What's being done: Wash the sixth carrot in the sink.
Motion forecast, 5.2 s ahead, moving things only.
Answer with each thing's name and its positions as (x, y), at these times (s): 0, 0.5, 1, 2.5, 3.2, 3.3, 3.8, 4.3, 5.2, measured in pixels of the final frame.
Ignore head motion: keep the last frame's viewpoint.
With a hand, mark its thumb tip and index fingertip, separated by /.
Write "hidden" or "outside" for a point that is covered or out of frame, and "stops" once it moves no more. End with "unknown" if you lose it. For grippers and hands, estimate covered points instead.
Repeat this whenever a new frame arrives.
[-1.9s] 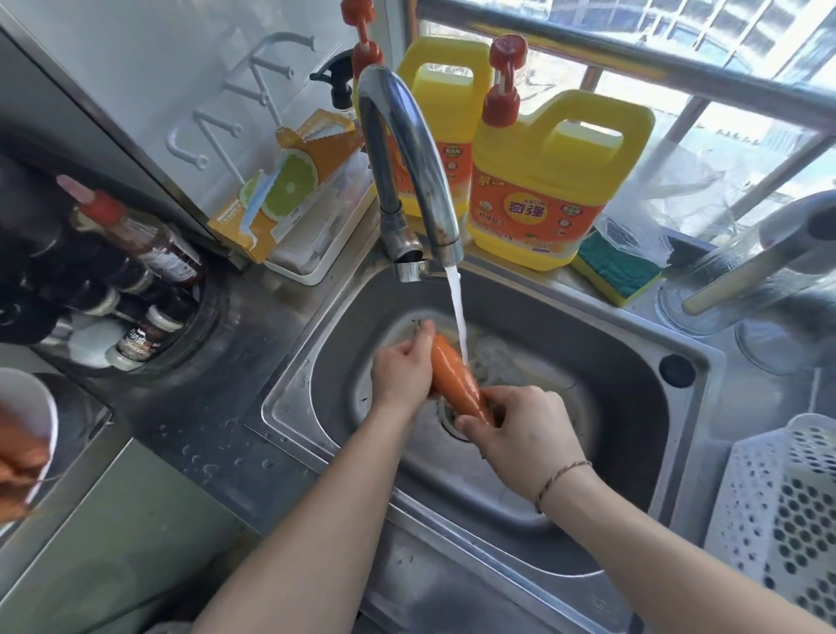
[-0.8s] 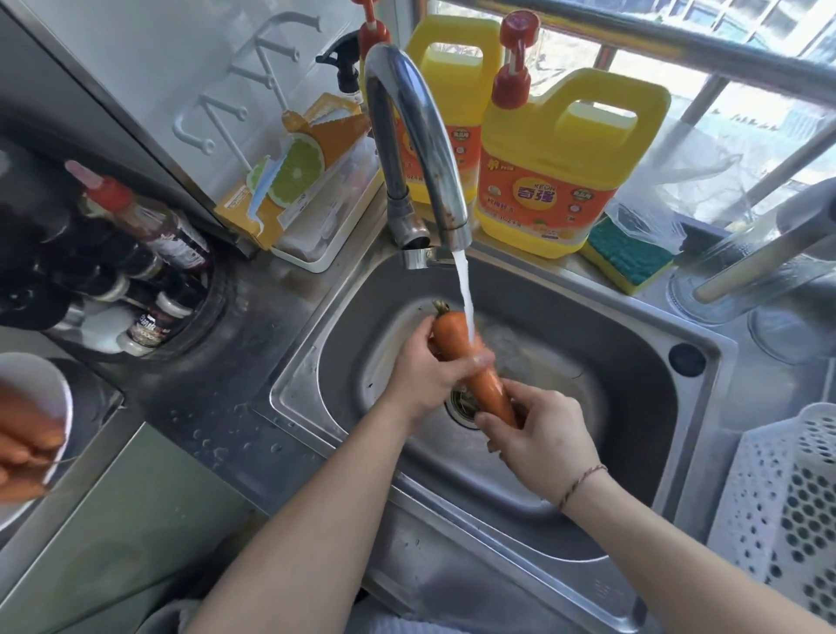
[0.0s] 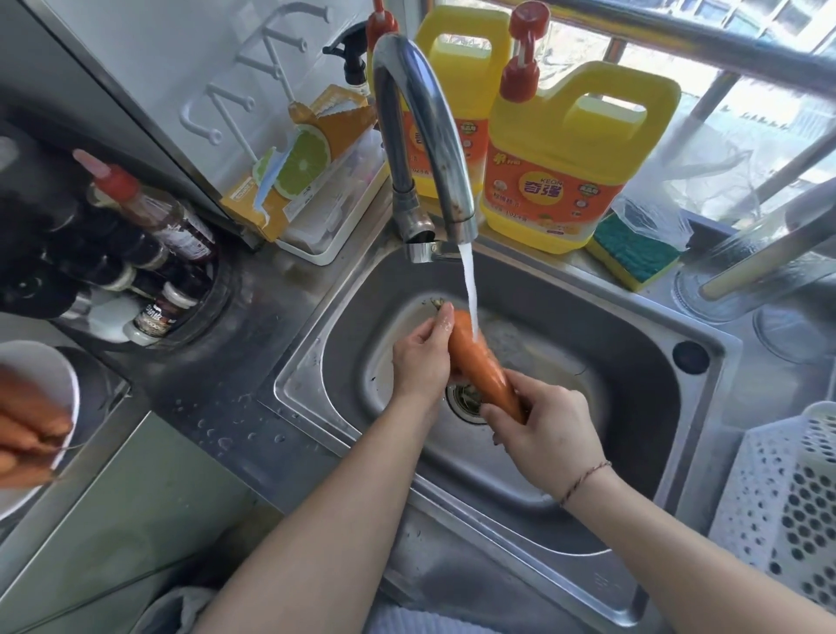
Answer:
orange carrot: (486, 370) (486, 377) (489, 370) (494, 370) (492, 369) (494, 369) (492, 357) (477, 359) (485, 349)
left hand: (452, 307)/(466, 324) (453, 307)/(463, 340) (462, 332)/(473, 315) (480, 359)/(480, 325) (477, 349)/(477, 338) (481, 363)/(476, 338) (496, 375)/(466, 313) (473, 342)/(454, 310) (463, 324)/(462, 305)
right hand: (483, 405)/(484, 379) (485, 421)/(482, 404) (489, 414)/(487, 388) (494, 412)/(496, 377) (513, 404)/(518, 366) (512, 406)/(520, 366) (504, 401)/(514, 356) (475, 393)/(487, 348) (489, 381)/(496, 337)

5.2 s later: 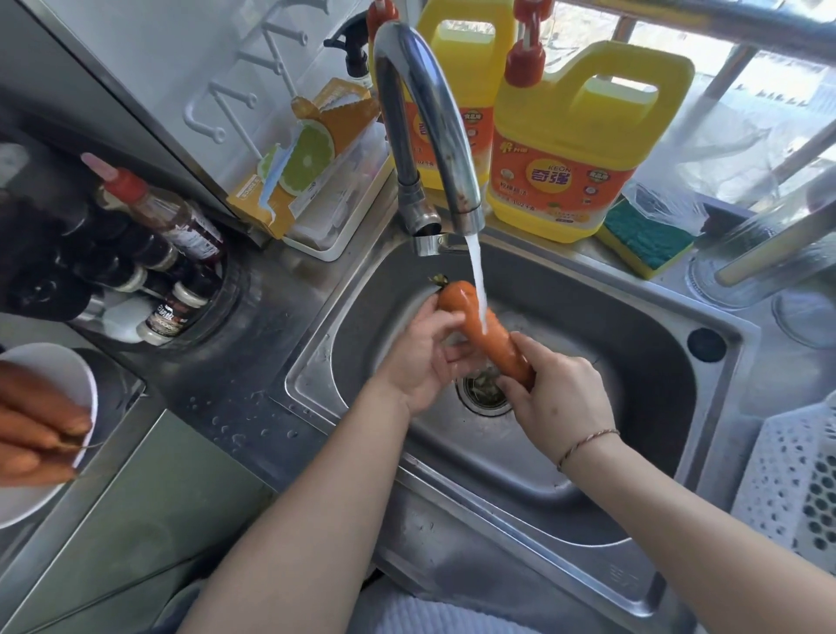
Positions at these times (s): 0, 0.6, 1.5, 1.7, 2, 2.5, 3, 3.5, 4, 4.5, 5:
orange carrot: (495, 341) (479, 331) (494, 354) (472, 341) (476, 328) (469, 324) (463, 315) (446, 304) (445, 302) (447, 302) (458, 300)
left hand: (472, 316)/(470, 297) (458, 296)/(463, 295) (464, 299)/(476, 296) (436, 287)/(447, 284) (421, 280)/(439, 281) (426, 270)/(433, 276) (412, 262)/(422, 266) (385, 249)/(393, 251) (393, 263)/(397, 266) (400, 255)/(401, 260) (402, 270)/(408, 275)
right hand: (499, 373)/(506, 329) (478, 328)/(469, 329) (480, 305)/(506, 342) (479, 354)/(468, 332) (492, 341)/(506, 379) (507, 350)/(489, 348) (486, 334)/(484, 348) (477, 307)/(470, 341) (492, 297)/(489, 331) (498, 307)/(495, 331) (520, 288)/(506, 310)

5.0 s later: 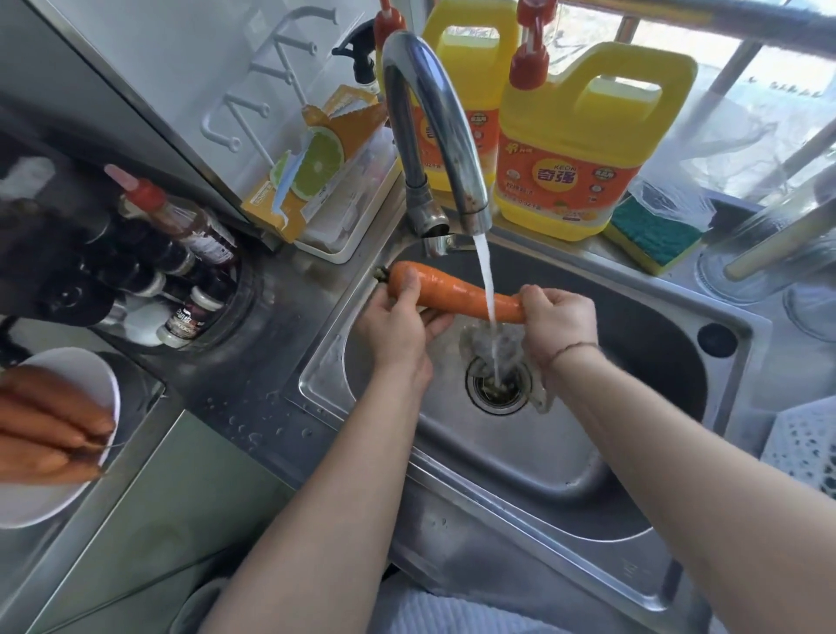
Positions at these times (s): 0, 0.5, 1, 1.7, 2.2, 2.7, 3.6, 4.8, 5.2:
orange carrot: (466, 299) (453, 311) (442, 303) (440, 304) (442, 304) (440, 306) (443, 304) (435, 307) (433, 295)
left hand: (411, 271)/(417, 276) (400, 268)/(398, 274) (392, 261)/(386, 261) (395, 264)/(384, 260) (397, 260)/(385, 256) (400, 261)/(385, 256) (396, 256)/(383, 256) (395, 260)/(394, 270) (388, 253)/(389, 268)
right hand: (528, 287)/(514, 309) (500, 324)/(494, 313) (506, 328)/(482, 317) (488, 329)/(481, 332) (507, 328)/(488, 333) (494, 334)/(482, 342) (492, 336)/(480, 334) (495, 326)/(472, 336) (499, 329)/(483, 305)

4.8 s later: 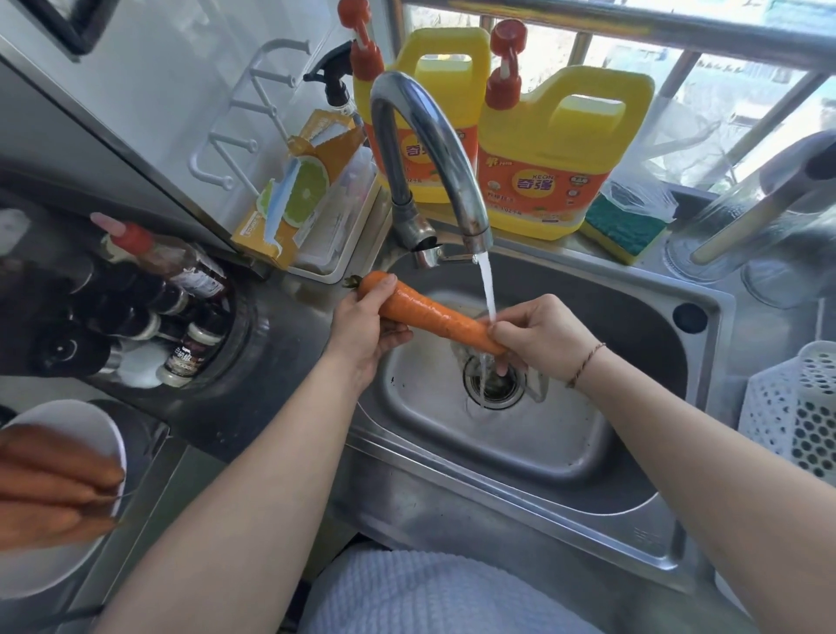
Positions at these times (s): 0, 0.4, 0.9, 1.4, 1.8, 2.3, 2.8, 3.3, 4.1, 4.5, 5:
orange carrot: (436, 318) (433, 306) (439, 307) (459, 316) (466, 314) (474, 318) (478, 318) (476, 324) (476, 325) (481, 326) (476, 315)
left hand: (392, 277)/(392, 286) (385, 271)/(385, 284) (402, 273)/(395, 295) (427, 276)/(410, 297) (433, 275)/(415, 295) (452, 275)/(430, 294) (452, 274)/(431, 299) (454, 280)/(439, 302) (440, 267)/(444, 282) (454, 265)/(448, 280) (448, 255)/(436, 274)
right hand: (496, 330)/(476, 342) (500, 332)/(482, 311) (485, 316)/(483, 314) (483, 305)/(489, 331) (501, 314)/(488, 320) (478, 320)/(479, 313) (505, 310)/(493, 309) (485, 320)/(486, 317) (501, 345)/(483, 331) (496, 332)/(483, 333) (492, 329)/(479, 326)

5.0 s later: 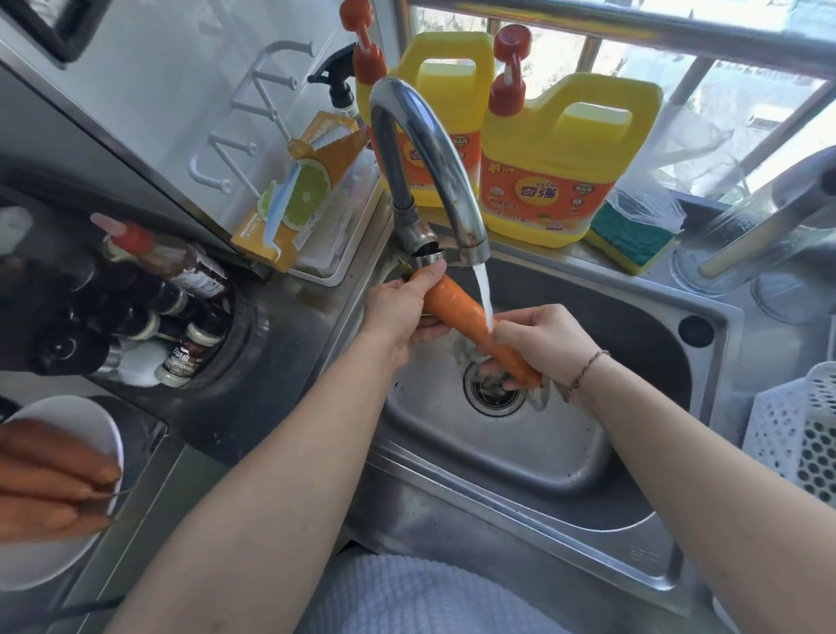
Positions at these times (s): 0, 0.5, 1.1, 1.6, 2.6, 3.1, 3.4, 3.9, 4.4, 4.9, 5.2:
orange carrot: (474, 324) (476, 329) (480, 327) (475, 332) (461, 315) (459, 319) (476, 331) (496, 346) (468, 334) (476, 338) (478, 333)
left hand: (447, 262)/(436, 280) (452, 266)/(437, 284) (454, 272)/(454, 269) (459, 275)/(446, 267) (422, 264)/(409, 262) (425, 269)/(415, 279) (439, 278)/(458, 304) (459, 280)/(471, 302) (457, 300)/(439, 288) (453, 319)/(449, 300) (473, 305)/(457, 292)
right hand: (490, 339)/(477, 336) (494, 346)/(477, 344) (494, 347)/(473, 347) (487, 353)/(476, 357) (509, 357)/(500, 328) (494, 319)/(503, 331) (464, 308)/(482, 346) (477, 304)/(490, 328) (481, 364)/(478, 350) (502, 362)/(508, 377) (504, 354)/(513, 376)

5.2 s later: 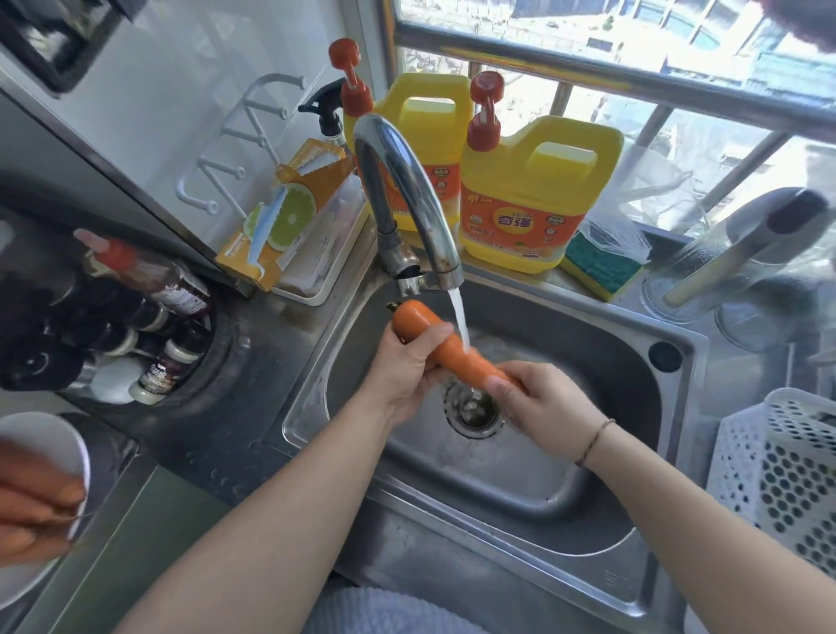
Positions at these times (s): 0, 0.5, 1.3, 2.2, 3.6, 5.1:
orange carrot: (456, 354) (453, 348) (459, 342) (436, 338) (443, 350) (440, 340)
left hand: (451, 327)/(437, 314) (447, 326)/(444, 328) (442, 318)/(428, 314) (418, 311)/(405, 302) (401, 318)/(406, 314) (404, 309)/(398, 314)
right hand: (480, 376)/(489, 397) (472, 364)/(472, 368) (457, 346)/(460, 334) (476, 363)/(461, 355) (484, 387)/(483, 385) (450, 350)/(467, 340)

